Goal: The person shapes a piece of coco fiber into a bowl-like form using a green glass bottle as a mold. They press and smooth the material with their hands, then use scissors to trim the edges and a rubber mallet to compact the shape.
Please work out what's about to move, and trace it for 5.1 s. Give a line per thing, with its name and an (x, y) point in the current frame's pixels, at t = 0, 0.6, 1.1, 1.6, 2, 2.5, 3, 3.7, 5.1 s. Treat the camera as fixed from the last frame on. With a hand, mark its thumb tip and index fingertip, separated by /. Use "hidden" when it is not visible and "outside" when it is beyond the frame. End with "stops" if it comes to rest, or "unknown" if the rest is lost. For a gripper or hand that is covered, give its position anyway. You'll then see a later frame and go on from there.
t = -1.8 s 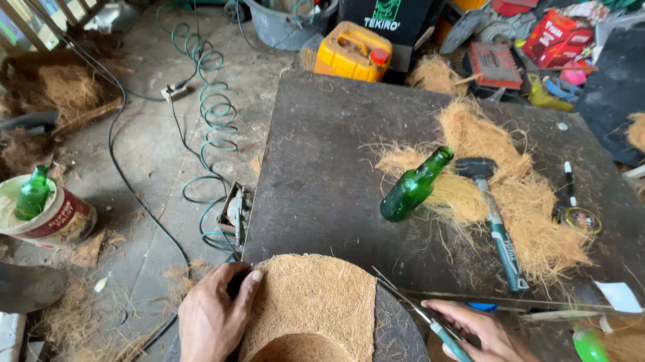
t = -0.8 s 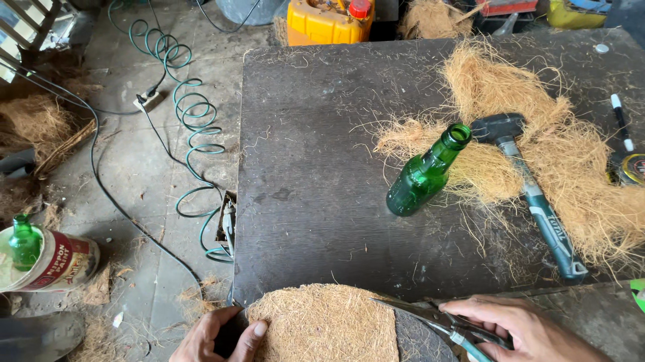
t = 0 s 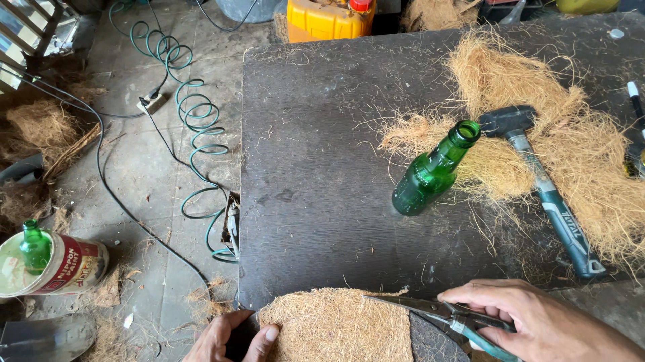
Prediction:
teal-handled scissors: (446, 315) (437, 306) (433, 300) (425, 293) (414, 286) (410, 278) (395, 271) (378, 271) (400, 246)
coco fiber bowl shape with brim: (338, 340) (339, 341) (342, 341) (346, 342) (350, 342) (350, 339) (352, 337) (346, 342) outside
round dark board: (431, 345) (432, 344) (435, 344) (436, 343) (436, 338) (432, 334) (424, 328) (420, 328) outside
left hand: (273, 330)/(248, 308) (278, 327)/(253, 309) (280, 326)/(256, 310) (284, 326)/(264, 308) (290, 326)/(265, 312) (294, 326)/(269, 315) (293, 325)/(273, 313) (296, 322)/(274, 310) (258, 330)/(256, 311)
right hand: (473, 331)/(439, 305) (473, 317)/(426, 295) (469, 311)/(423, 287) (459, 302)/(416, 280) (448, 293)/(403, 274) (442, 279)/(401, 268) (426, 272)/(383, 260) (407, 271)/(364, 261) (427, 268)/(410, 235)

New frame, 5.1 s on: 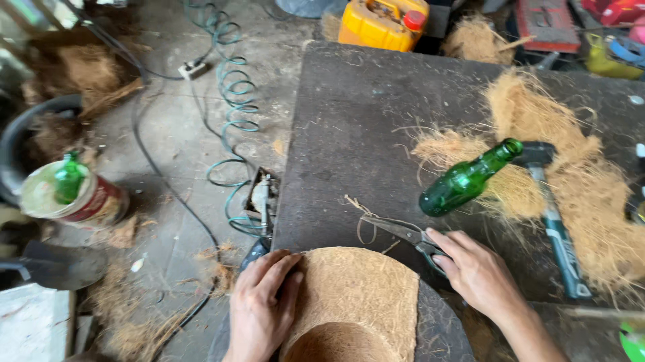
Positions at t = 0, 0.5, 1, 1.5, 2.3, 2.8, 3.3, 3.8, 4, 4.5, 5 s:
coco fiber bowl shape with brim: (351, 320) (347, 333) outside (353, 361) (357, 340) (358, 340) (351, 357) (351, 360) (351, 352) (355, 347) (350, 348)
round dark board: (348, 340) outside outside outside outside outside outside outside outside outside outside
left hand: (299, 272)/(299, 257) (303, 288)/(300, 255) (286, 322)/(288, 295) (303, 353)/(305, 323) outside outside outside/(306, 334) outside/(301, 332) outside/(300, 331) outside outside/(354, 344)
right hand: (438, 260)/(429, 229) (404, 323)/(404, 273) (423, 353)/(420, 326) outside/(420, 331) outside outside outside/(407, 351) outside/(429, 339) outside/(408, 328) (407, 295)/(422, 250) (359, 306)/(361, 261)

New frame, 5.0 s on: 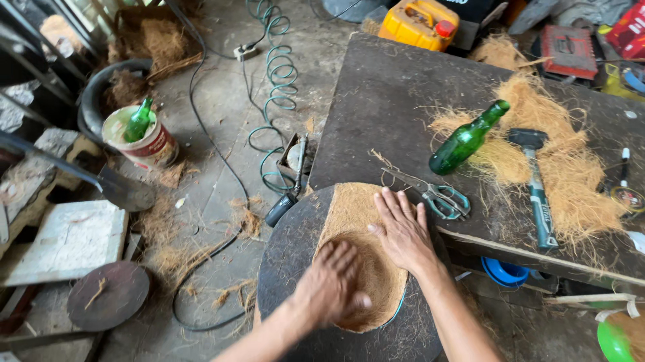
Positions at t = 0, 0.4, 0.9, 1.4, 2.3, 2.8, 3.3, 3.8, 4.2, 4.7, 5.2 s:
rubber mallet with teal handle: (535, 182) (535, 182) (535, 182) (535, 182) (542, 185) (598, 215) (464, 219) (381, 197) (373, 191) (369, 190) (367, 194)
coco fiber bowl shape with brim: (360, 253) (358, 256) (360, 254) (361, 256) (364, 253) (355, 243) (354, 238) (345, 227) (342, 222) stops
round dark board: (353, 280) (353, 282) (352, 279) (355, 279) (360, 277) (349, 264) (347, 259) (339, 247) (337, 240) stops
left hand: (376, 299)/(363, 255) (322, 212)/(315, 180) (326, 208)/(315, 183) (324, 213)/(310, 198) (326, 200)/(308, 184) (319, 197)/(321, 177) (320, 194)/(331, 173) (319, 201)/(319, 159) (320, 198)/(314, 161) (319, 197)/(313, 161) (318, 206)/(306, 173)
right hand: (371, 225)/(377, 194) (374, 224)/(380, 199) (501, 124)/(523, 94) (421, 204)/(422, 185) (544, 208)/(549, 195) (594, 228)/(592, 218) (471, 238)/(480, 202) (396, 219)/(383, 194) (389, 210)/(378, 186) (386, 211)/(372, 185) (385, 213)/(370, 191)

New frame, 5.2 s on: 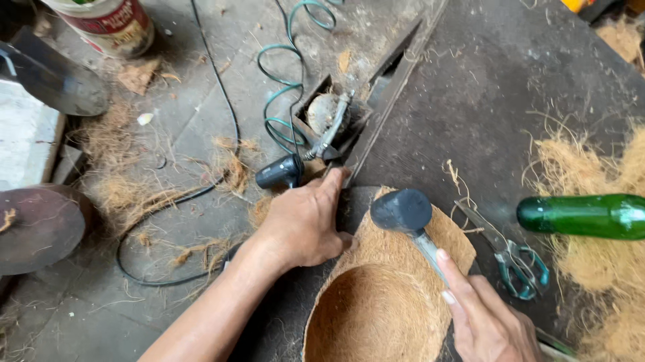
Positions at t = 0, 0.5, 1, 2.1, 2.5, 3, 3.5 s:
rubber mallet with teal handle: (439, 263) (445, 279) (428, 271) (440, 293) (464, 313) (442, 303) (441, 301)
coco fiber bowl shape with brim: (383, 284) (381, 284) (380, 283) (392, 290) (397, 286) (397, 285) (400, 290)
left hand: (352, 246)/(344, 178) (348, 244)/(336, 199) (346, 260)/(334, 183) (342, 265)/(331, 180) (349, 262)/(343, 176) (350, 261)/(341, 178) (345, 258)/(356, 185)
right hand: (453, 293)/(442, 254) (460, 301)/(449, 266) (443, 306)/(432, 268) (451, 317)/(442, 276) (467, 324)/(465, 296) (453, 321)/(444, 291) (451, 325)/(440, 291)

